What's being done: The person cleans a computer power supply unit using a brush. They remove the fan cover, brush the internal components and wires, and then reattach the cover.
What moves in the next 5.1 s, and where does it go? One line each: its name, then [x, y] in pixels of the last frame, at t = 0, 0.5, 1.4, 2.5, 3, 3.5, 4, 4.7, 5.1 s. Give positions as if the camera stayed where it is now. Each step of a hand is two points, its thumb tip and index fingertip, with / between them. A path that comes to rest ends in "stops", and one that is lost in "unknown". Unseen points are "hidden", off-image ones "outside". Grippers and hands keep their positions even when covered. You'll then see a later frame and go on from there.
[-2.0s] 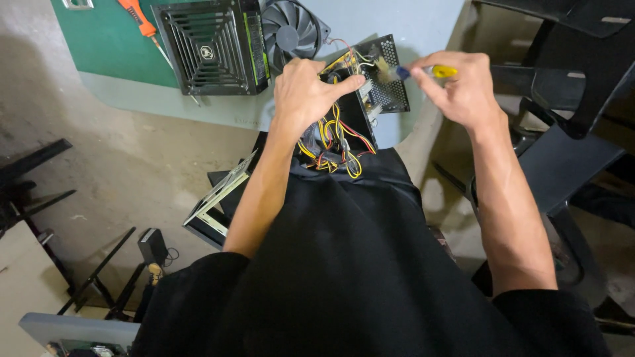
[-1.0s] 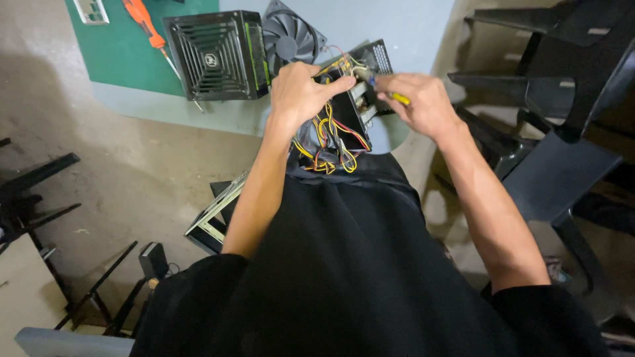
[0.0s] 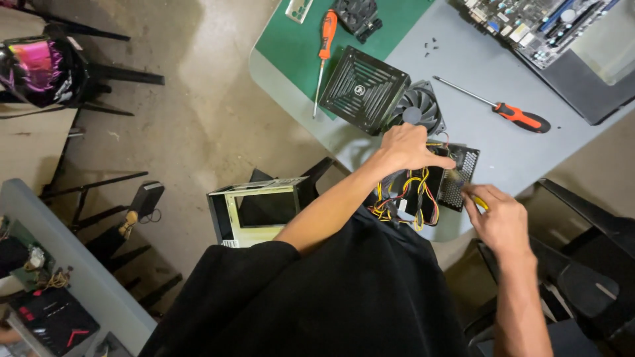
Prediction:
small brush with yellow and blue handle: [469, 192] [465, 199] [479, 206] [482, 231] [457, 230] [462, 234] [463, 229] [478, 204] [480, 196]
open power supply with circuit board and wires: [435, 181] [437, 178] [441, 173] [453, 175] [452, 177] [451, 178] [452, 178] [449, 177] [450, 173]
left hand: [457, 165]/[415, 155] [460, 166]/[422, 151] [465, 169]/[426, 150] [432, 160]/[427, 142] [427, 156]/[427, 140] stops
right hand: [465, 196]/[466, 191] [465, 198]/[468, 196] [473, 204]/[474, 202] [477, 235]/[477, 228] [459, 235]/[460, 230] [457, 233]/[460, 228] [459, 230]/[461, 225] [480, 198]/[477, 198] [485, 195]/[478, 196]

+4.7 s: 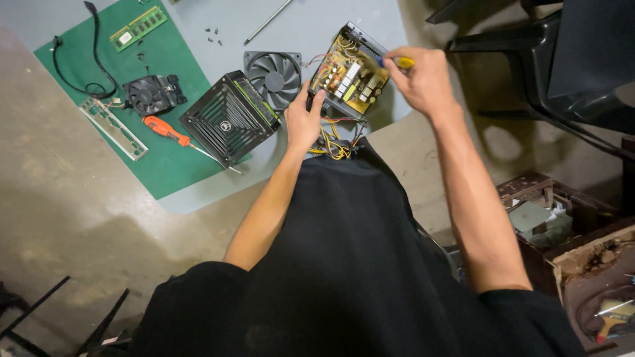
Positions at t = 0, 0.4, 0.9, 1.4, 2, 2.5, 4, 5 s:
small brush with yellow and blue handle: [388, 61] [380, 56] [375, 62] [374, 57] [348, 57] [346, 67] [381, 114] [367, 120]
left hand: [321, 90]/[306, 77] [321, 89]/[305, 77] [326, 89]/[311, 81] [322, 94]/[307, 87] [323, 93]/[307, 87] [323, 93]/[307, 86] [321, 95]/[306, 88] [317, 107]/[306, 94]
right hand: [381, 58]/[382, 59] [381, 50]/[380, 57] [379, 60]/[375, 58] [371, 58]/[366, 57] [346, 63]/[340, 59] [348, 64]/[343, 61] [379, 115]/[376, 113] [362, 126]/[360, 121]

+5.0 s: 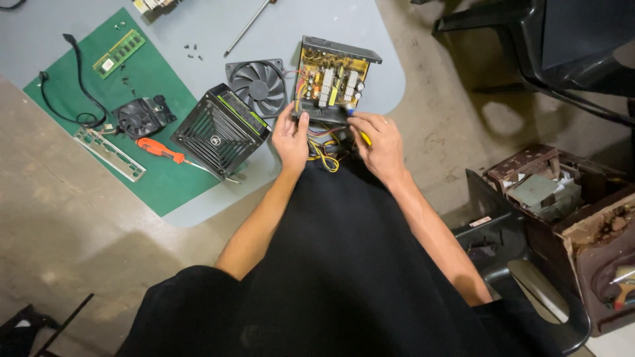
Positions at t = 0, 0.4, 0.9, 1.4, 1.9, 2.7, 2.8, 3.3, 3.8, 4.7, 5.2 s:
small brush with yellow and blue handle: [355, 122] [358, 119] [346, 125] [358, 122] [362, 124] [360, 98] [351, 112] [354, 105] [368, 79] [349, 97] [350, 100]
right hand: [351, 129]/[348, 124] [351, 124]/[348, 122] [344, 131]/[342, 126] [357, 125]/[354, 122] [356, 128]/[354, 126] [356, 108]/[352, 107] [352, 111]/[349, 110] [356, 106]/[352, 100] [363, 90]/[358, 85] [344, 111]/[343, 108] [354, 101]/[350, 98]

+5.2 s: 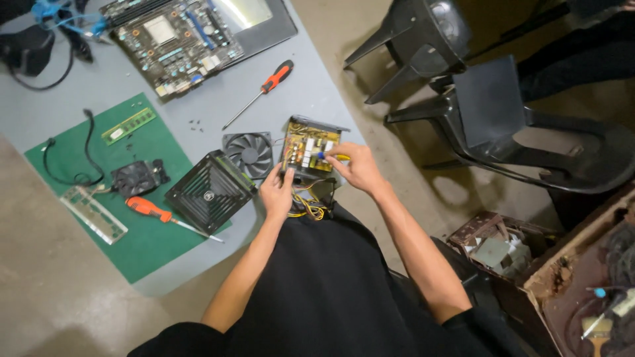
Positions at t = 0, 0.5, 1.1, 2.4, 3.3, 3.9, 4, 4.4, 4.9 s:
small brush with yellow and blue handle: [326, 156] [326, 154] [327, 151] [302, 139] [300, 156] [299, 146] [299, 145] [293, 137] [300, 139]
left hand: [292, 169]/[282, 163] [290, 169]/[280, 163] [291, 168]/[280, 164] [293, 167]/[281, 162] [290, 175]/[287, 174] [291, 173]/[288, 173] [292, 172]/[289, 173] [291, 172]/[288, 173] [301, 173]/[295, 178]
right hand: [329, 156]/[326, 154] [326, 153]/[327, 151] [326, 150]/[325, 149] [301, 139]/[301, 136] [302, 157]/[301, 155] [294, 151]/[293, 148] [293, 151]/[292, 149] [291, 146]/[289, 143] [296, 145]/[294, 142]

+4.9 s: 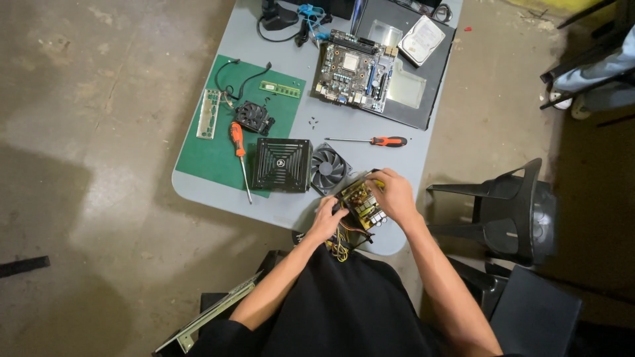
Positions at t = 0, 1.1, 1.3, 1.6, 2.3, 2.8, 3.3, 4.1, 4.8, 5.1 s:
small brush with yellow and blue handle: [372, 182] [375, 181] [378, 176] [369, 174] [369, 174] [428, 176] [430, 227] [407, 207] [418, 219] [414, 226]
open power supply with circuit board and wires: [365, 200] [358, 190] [359, 189] [356, 190] [356, 193] [360, 194] [370, 201] [374, 203] stops
right hand: [366, 184]/[366, 181] [372, 185]/[371, 182] [372, 180]/[374, 178] [367, 180]/[365, 177] [363, 170]/[362, 169] [430, 180]/[428, 175] [441, 230]/[444, 226] [406, 209]/[405, 207] [419, 219]/[417, 219] [417, 224]/[415, 222]

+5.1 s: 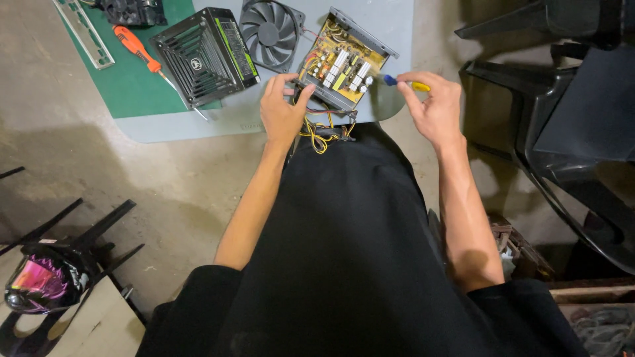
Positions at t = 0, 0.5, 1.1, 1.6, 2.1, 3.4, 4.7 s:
small brush with yellow and blue handle: [399, 82] [398, 102] [373, 110] [353, 98] [339, 93] [322, 67] [313, 43]
open power supply with circuit board and wires: [344, 61] [346, 60] [347, 64] [346, 61] [342, 58] [345, 58] [325, 57]
left hand: [314, 86]/[298, 78] [314, 85]/[296, 78] [312, 85]/[298, 79] [311, 85]/[298, 78] [310, 85]/[298, 77] [311, 88]/[303, 76] [312, 84]/[299, 56]
right hand: [403, 79]/[400, 77] [401, 105]/[399, 105] [376, 109]/[373, 110] [357, 99]/[351, 96] [342, 92]/[339, 94] [326, 64]/[322, 67] [312, 40]/[315, 42]

